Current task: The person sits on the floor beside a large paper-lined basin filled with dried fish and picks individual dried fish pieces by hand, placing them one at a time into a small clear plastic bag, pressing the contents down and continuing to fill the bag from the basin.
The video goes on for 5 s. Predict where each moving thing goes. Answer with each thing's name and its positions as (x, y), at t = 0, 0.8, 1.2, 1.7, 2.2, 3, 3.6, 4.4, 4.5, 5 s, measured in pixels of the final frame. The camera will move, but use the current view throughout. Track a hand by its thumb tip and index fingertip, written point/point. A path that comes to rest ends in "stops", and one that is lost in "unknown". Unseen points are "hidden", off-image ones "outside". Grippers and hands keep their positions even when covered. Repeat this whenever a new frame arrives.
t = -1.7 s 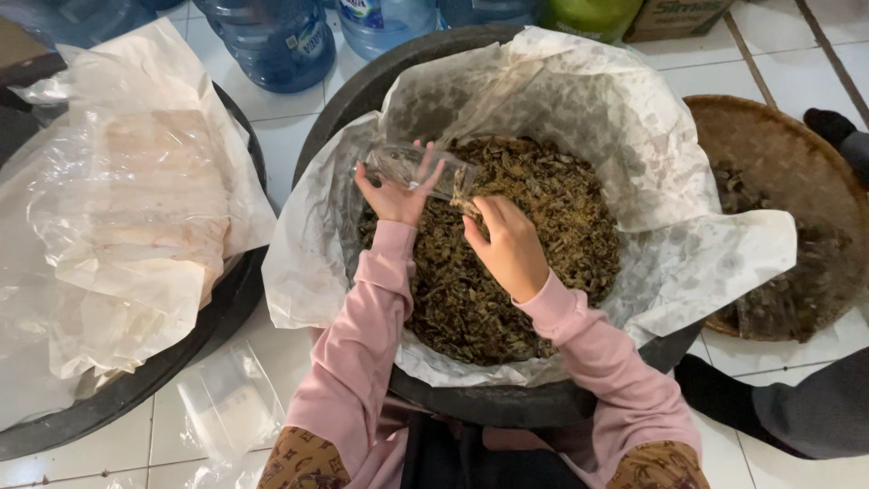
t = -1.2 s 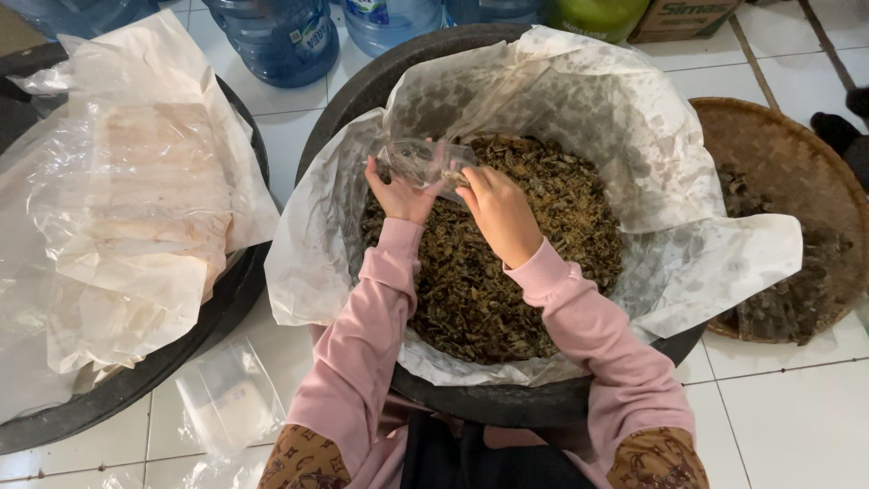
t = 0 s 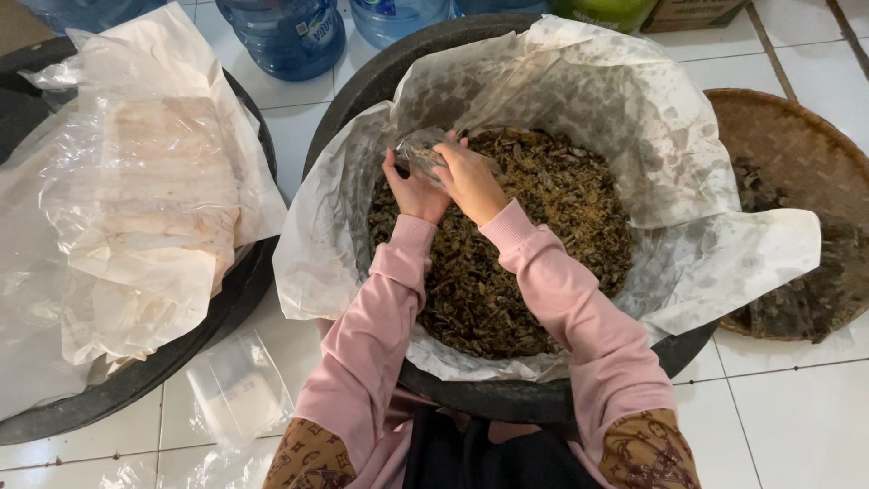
small clear plastic bag: (432, 153) (455, 165) (458, 166) (462, 168) (471, 179) (457, 187) (452, 187) (450, 186) (450, 185) (470, 198)
left hand: (385, 149)/(435, 126) (416, 136)/(432, 125) (417, 140)/(432, 125) (425, 141)/(444, 139) (439, 152)/(460, 148) (427, 160)/(443, 163) (421, 162)/(436, 165) (418, 162)/(432, 163) (419, 162)/(434, 163) (441, 168)/(459, 169)
right hand: (435, 170)/(437, 147) (454, 184)/(448, 157) (458, 199)/(430, 172) (466, 209)/(441, 179) (476, 221)/(448, 182) (577, 289)/(562, 284) (564, 349)/(566, 326) (555, 321)/(551, 315) (555, 312)/(553, 313) (593, 260)/(593, 249)

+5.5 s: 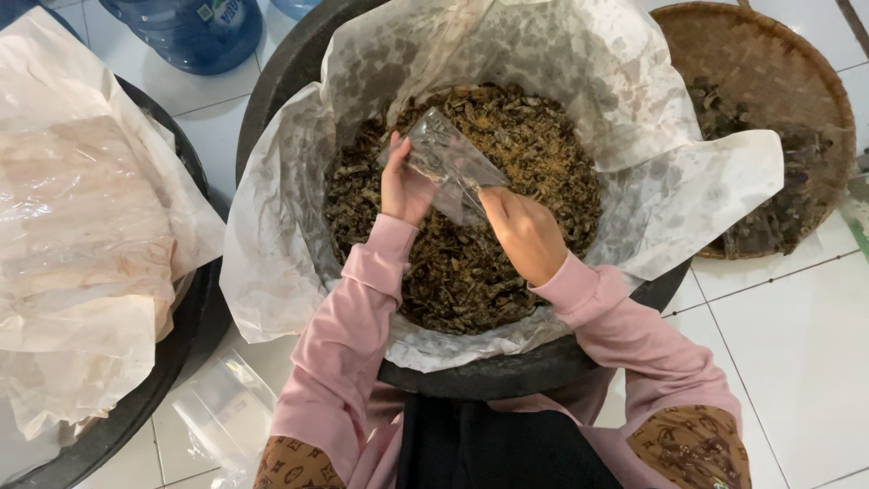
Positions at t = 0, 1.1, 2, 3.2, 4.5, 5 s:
small clear plastic bag: (447, 163) (444, 149) (449, 152) (452, 191) (438, 160) (442, 161)
left hand: (408, 143)/(406, 129) (399, 137)/(406, 114) (405, 137)/(435, 126) (415, 160)/(443, 160) (402, 142)/(435, 138) (403, 141)/(438, 136)
right hand: (495, 208)/(488, 190) (486, 181)/(479, 178) (449, 201)/(452, 188) (522, 294)/(511, 274) (482, 181)/(484, 174) (478, 177)/(486, 176)

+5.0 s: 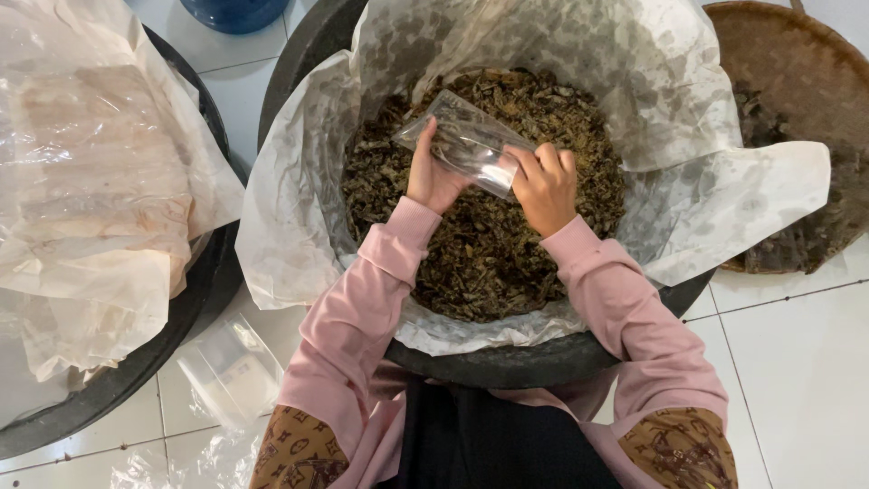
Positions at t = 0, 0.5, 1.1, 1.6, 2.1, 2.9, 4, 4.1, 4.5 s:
small clear plastic bag: (468, 144) (435, 121) (449, 127) (445, 117) (463, 126) (461, 129) (441, 114) (440, 113) (434, 112)
curved dried fish piece: hidden hidden hidden (517, 154) (476, 123) (471, 114) (450, 105) (448, 103) (439, 101)
left hand: (431, 120)/(466, 118) (385, 106)/(420, 98) (402, 107)/(435, 103) (395, 106)/(432, 96) (422, 114)/(454, 106) (419, 113)/(460, 111) (385, 105)/(421, 95) (385, 105)/(422, 93) (378, 107)/(414, 96)
right hand: (505, 164)/(513, 164) (500, 185)/(492, 176) (504, 207)/(492, 196) (529, 168)/(542, 151) (507, 153)/(492, 137) (503, 166)/(484, 149) (511, 227)/(512, 229) (514, 219)/(509, 220) (514, 246)/(503, 240)

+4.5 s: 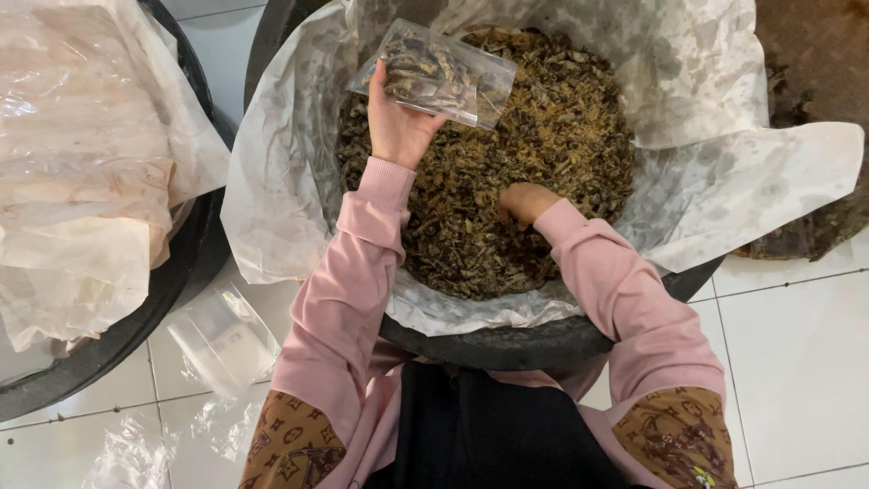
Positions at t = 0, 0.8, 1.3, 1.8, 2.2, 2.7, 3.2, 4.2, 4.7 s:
small clear plastic bag: (437, 75) (443, 74) (464, 92) (465, 91) (462, 85) (469, 98) (441, 79) (374, 60) (383, 61)
small dried fish piece: hidden (564, 92) (500, 114) hidden hidden hidden hidden hidden hidden
left hand: (376, 66)/(416, 56) (383, 64)/(423, 52) (412, 69)/(453, 64) (428, 72)/(461, 65) (429, 73)/(453, 70) (441, 81)/(476, 74) (403, 66)/(445, 55) (324, 52)/(357, 32) (330, 50)/(366, 33)
right hand: (515, 222)/(504, 215) (570, 108)/(585, 103) (512, 126)/(525, 122) (495, 140)/(501, 137) (500, 138)/(505, 124) (501, 152)/(479, 138) (479, 169)/(468, 126) (400, 191)/(379, 183) (400, 201)/(397, 193)

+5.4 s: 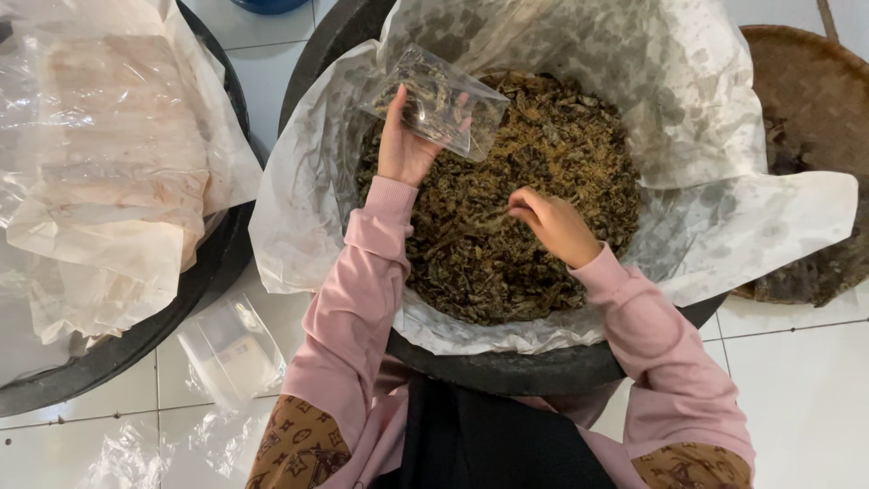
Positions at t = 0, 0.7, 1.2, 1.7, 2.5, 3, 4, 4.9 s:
small clear plastic bag: (440, 105) (448, 107) (460, 113) (460, 116) (431, 103) (434, 103) (460, 117) (466, 123)
long pale dried fish piece: (500, 216) (551, 157) (494, 116) hidden hidden hidden hidden hidden
left hand: (398, 87)/(430, 73) (409, 90)/(442, 79) (431, 99)/(452, 94) (436, 103)/(459, 100) (395, 91)/(420, 84) (389, 92)/(417, 83) (430, 100)/(450, 95) (440, 107)/(464, 102)
right hand: (511, 213)/(513, 204) (589, 162)/(593, 154) (505, 133)/(511, 126) (509, 136)/(510, 134) (499, 146)/(502, 137) (480, 214)/(471, 208) (514, 148)/(525, 146) (513, 148)/(519, 146)

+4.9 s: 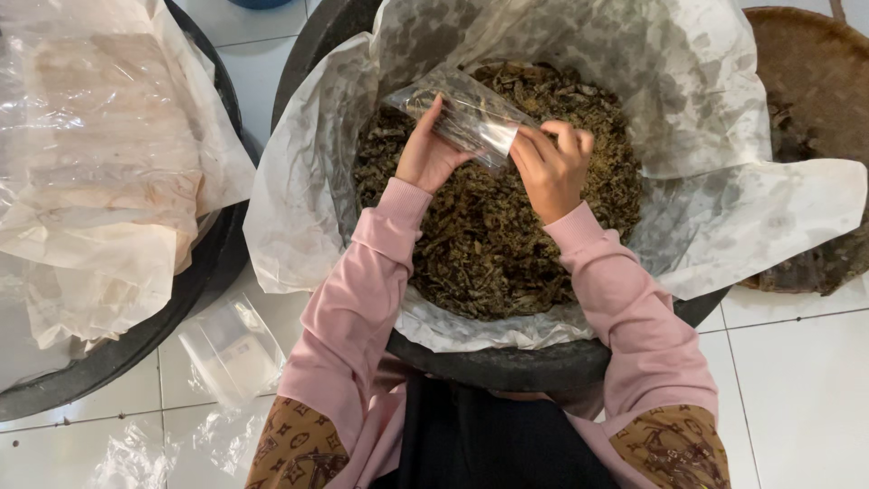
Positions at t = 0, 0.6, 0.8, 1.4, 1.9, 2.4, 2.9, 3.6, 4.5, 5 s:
small clear plastic bag: (462, 115) (414, 88) (422, 90) (430, 92) (447, 104) (478, 124) (475, 122) (397, 89) (413, 95) (410, 97)
left hand: (434, 99)/(459, 94) (369, 84)/(399, 70) (377, 85)/(404, 73) (385, 85)/(414, 73) (409, 91)/(434, 81) (454, 107)/(481, 103) (448, 105)/(473, 101) (346, 82)/(380, 65) (360, 85)/(393, 73) (360, 85)/(392, 73)
right hand: (510, 141)/(517, 138) (453, 205)/(450, 197) (442, 246)/(425, 239) (440, 227)/(432, 213) (531, 123)/(547, 118) (534, 130)/(542, 129) (529, 141)/(515, 113) (464, 249)/(454, 239) (467, 276)/(452, 267) (473, 244)/(469, 243)

